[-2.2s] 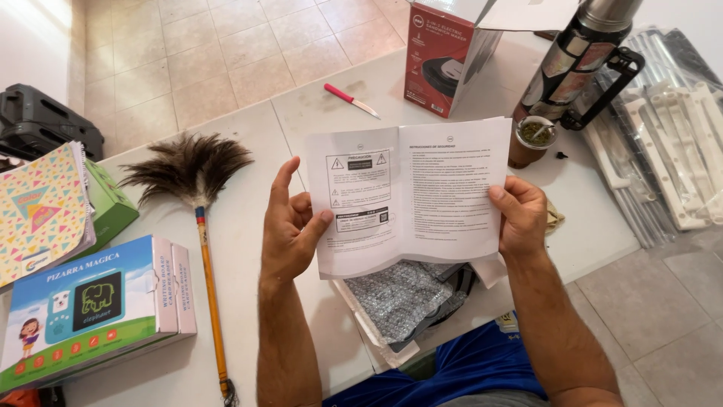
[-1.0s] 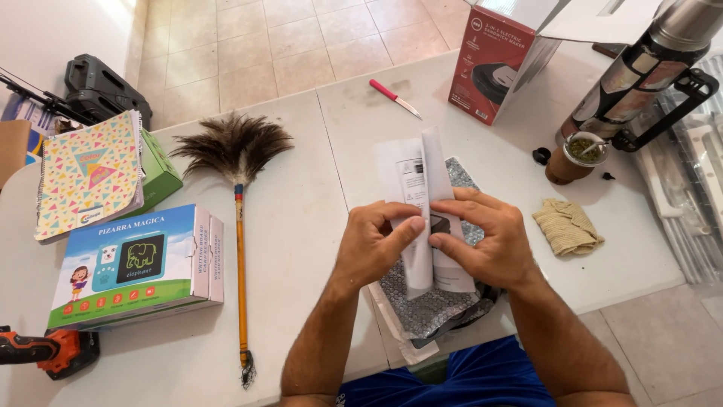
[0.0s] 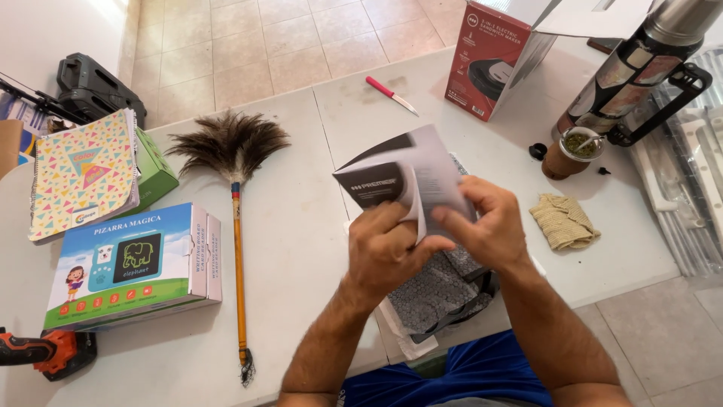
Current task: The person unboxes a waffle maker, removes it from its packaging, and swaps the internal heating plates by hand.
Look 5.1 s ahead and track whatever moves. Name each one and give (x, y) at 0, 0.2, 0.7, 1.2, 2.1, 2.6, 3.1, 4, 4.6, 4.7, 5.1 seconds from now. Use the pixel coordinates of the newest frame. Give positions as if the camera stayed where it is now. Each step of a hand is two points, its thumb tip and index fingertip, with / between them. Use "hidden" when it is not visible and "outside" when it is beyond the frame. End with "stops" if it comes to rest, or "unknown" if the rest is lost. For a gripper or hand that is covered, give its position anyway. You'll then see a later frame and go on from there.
instruction manual: (409, 183) (430, 188) (442, 184) (440, 186) (440, 188) (430, 194) (423, 173) (383, 202) (404, 197) (406, 199) (409, 160)
left hand: (457, 237)/(410, 246) (398, 212)/(367, 233) (352, 175)/(361, 183) (352, 177)/(360, 188) (343, 180)/(357, 199) (397, 201)/(407, 192) (358, 187)/(359, 192) (334, 198)/(343, 188) (378, 200)/(375, 214) (375, 204)/(372, 219) (370, 213)/(368, 216)
right hand: (431, 212)/(442, 207) (476, 184)/(472, 183) (521, 172)/(514, 178) (523, 173)/(520, 186) (532, 176)/(525, 185) (534, 206)/(465, 195) (498, 175)/(504, 170) (424, 228)/(429, 219) (458, 214)/(455, 222) (451, 219)/(449, 225) (462, 243)/(463, 229)

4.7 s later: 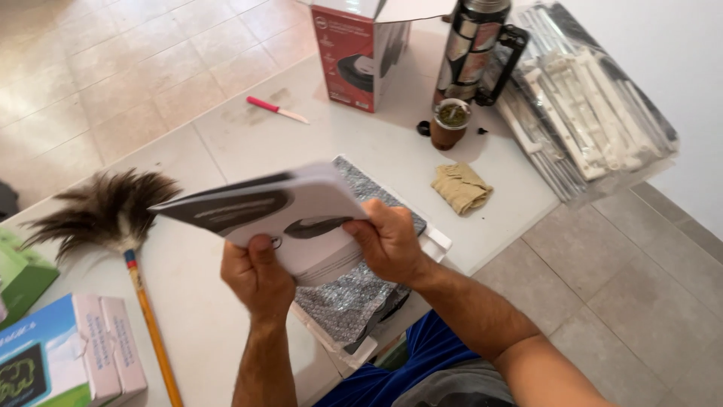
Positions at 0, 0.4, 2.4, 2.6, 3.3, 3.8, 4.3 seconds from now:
instruction manual: (285, 219) (280, 178) (654, 15) (585, 61) (576, 69) stops
sticker-covered steel thermos: (469, 47) (469, 47) (469, 47) (469, 47) (503, 20) (556, 106) (543, 156)
right hand: (341, 222)/(344, 228) (359, 242)/(359, 227) (633, 66)/(615, 69) (555, 101)/(568, 109) outside/(547, 33) (593, 41)/(630, 90) (550, 99)/(613, 120)

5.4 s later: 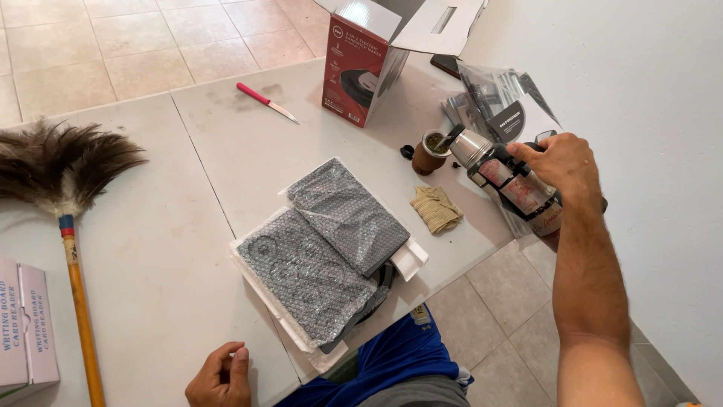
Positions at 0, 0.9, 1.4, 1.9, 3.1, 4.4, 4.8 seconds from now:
sticker-covered steel thermos: (511, 181) (508, 179) (511, 188) (555, 95) (467, 104) stops
mate cup with metal straw: (430, 153) (430, 153) (430, 153) (430, 153) (430, 153) (461, 325) (475, 395)
left hand: (240, 348)/(241, 346) (238, 349)/(239, 345) (239, 348)/(240, 345) (242, 346)/(241, 343) (242, 354)/(234, 346) (255, 346)/(251, 341) (257, 345)/(253, 341)
right hand: (508, 143)/(557, 160) (508, 140)/(552, 164) (514, 143)/(559, 169) (632, 88)/(594, 120) (493, 130)/(507, 124) (466, 374)/(498, 264) outside/(509, 337)

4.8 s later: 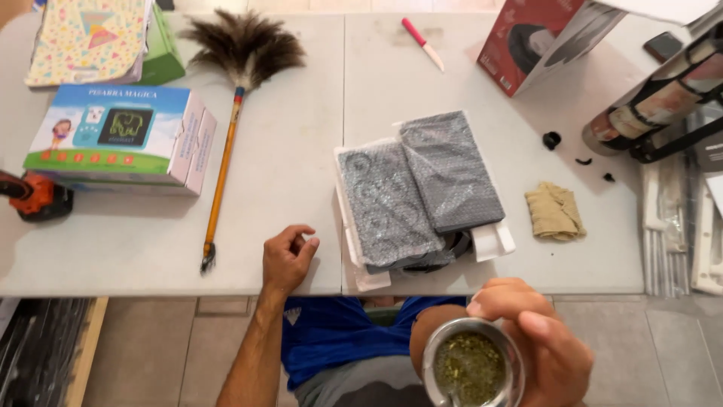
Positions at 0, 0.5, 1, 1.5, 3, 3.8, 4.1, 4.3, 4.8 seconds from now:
mate cup with metal straw: (467, 362) (470, 360) (488, 358) (695, 264) (608, 173) stops
bubble-wrapped dark plate: (451, 172) (451, 172) (451, 172) (451, 172) (451, 172) (448, 170) (449, 172) (451, 171) (463, 158)
left hand: (315, 239)/(314, 234) (314, 238)/(314, 234) (312, 238)/(313, 235) (309, 238)/(310, 233) (354, 248)/(333, 201) (387, 233)/(356, 193) (379, 213)/(355, 177) (383, 212)/(360, 173) (354, 206)/(338, 167)
right hand: (494, 405)/(531, 316) (445, 406)/(541, 308) (462, 403)/(569, 311) (661, 268)/outside (473, 197)/(496, 166) (469, 191)/(491, 167) (467, 184)/(486, 176) (470, 181)/(488, 176) (492, 163)/(505, 154)

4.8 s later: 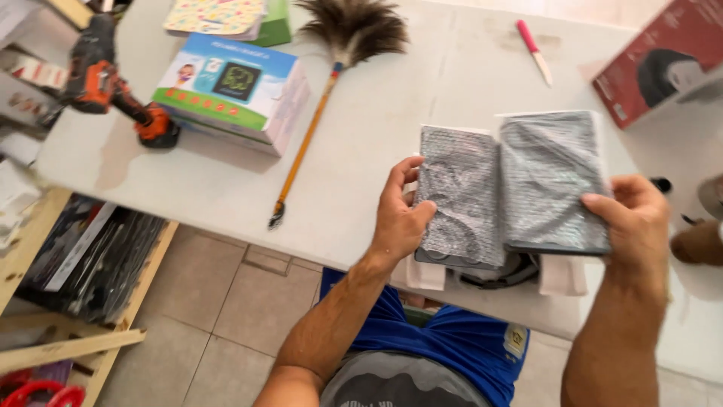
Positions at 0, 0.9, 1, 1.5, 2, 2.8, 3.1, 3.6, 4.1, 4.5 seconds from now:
bubble-wrapped donut plate: (458, 198) (217, 104) (205, 87) (177, 74) (194, 67) hidden hidden hidden hidden hidden
bubble-wrapped dark plate: (554, 183) (266, 90) (247, 75) (219, 81) stops
white foam insert: (425, 271) (425, 271) (425, 271) (425, 271) (425, 271) (401, 186) (351, 166) (326, 163) stops
white foam insert: (563, 275) (563, 275) (563, 275) (563, 275) (563, 275) (563, 275) (563, 275) (557, 212) (628, 230) (635, 239)
black and silver waffle maker: (499, 271) (499, 271) (499, 271) (499, 271) (499, 271) (499, 271) (499, 271) (475, 211) (469, 205) (471, 177)
clear plastic bag: hidden (482, 209) (482, 209) (482, 209) (482, 209) (482, 209) (482, 209) (477, 204) (473, 200) (477, 167)
left hand: (430, 204)/(424, 162) (202, 104)/(189, 82) (197, 87)/(187, 64) (173, 71)/(169, 52) (417, 296)/(394, 230) (375, 230)/(391, 219) (339, 211)/(345, 196) (498, 295)/(510, 280) (469, 270)/(484, 260) (460, 243)/(476, 203)
right hand: (586, 196)/(604, 189) (274, 105)/(294, 79) (259, 87)/(276, 61) (224, 117)/(246, 77) (546, 241)/(590, 182) (521, 281)/(559, 246) (525, 281)/(563, 244) (523, 279)/(563, 242) (581, 287)/(638, 264) (544, 292)/(572, 282)

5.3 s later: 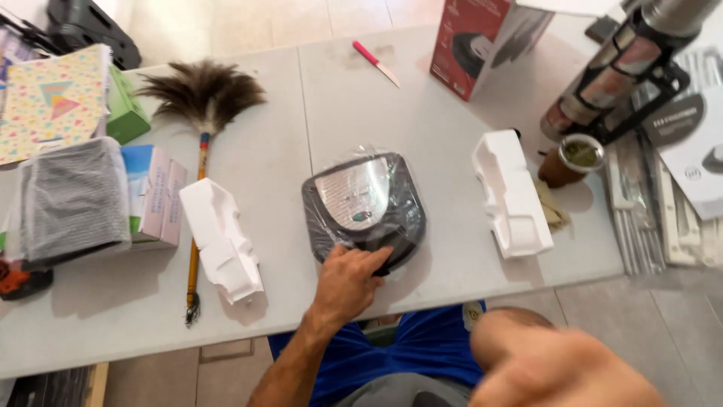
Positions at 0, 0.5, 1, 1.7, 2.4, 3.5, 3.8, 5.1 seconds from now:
black and silver waffle maker: (364, 209) (374, 212) (372, 212) (379, 204) (386, 206) (397, 218) (391, 215) (347, 202)
clear plastic bag: (364, 203) (372, 205) (371, 205) (376, 197) (373, 201) (189, 174) stops
left hand: (383, 283)/(389, 252) (388, 279)/(398, 251) (386, 281)/(399, 256) (416, 269)/(415, 249) (342, 151)/(343, 157) (169, 122)/(144, 84) (396, 287)/(391, 252) (343, 250)/(324, 239)
right hand: (572, 378)/(559, 374) (525, 305)/(518, 295) (562, 316)/(563, 307) (424, 248)/(424, 250) (425, 230)/(428, 236) (439, 252)/(445, 256) (428, 248)/(434, 247) (425, 166)/(426, 159)

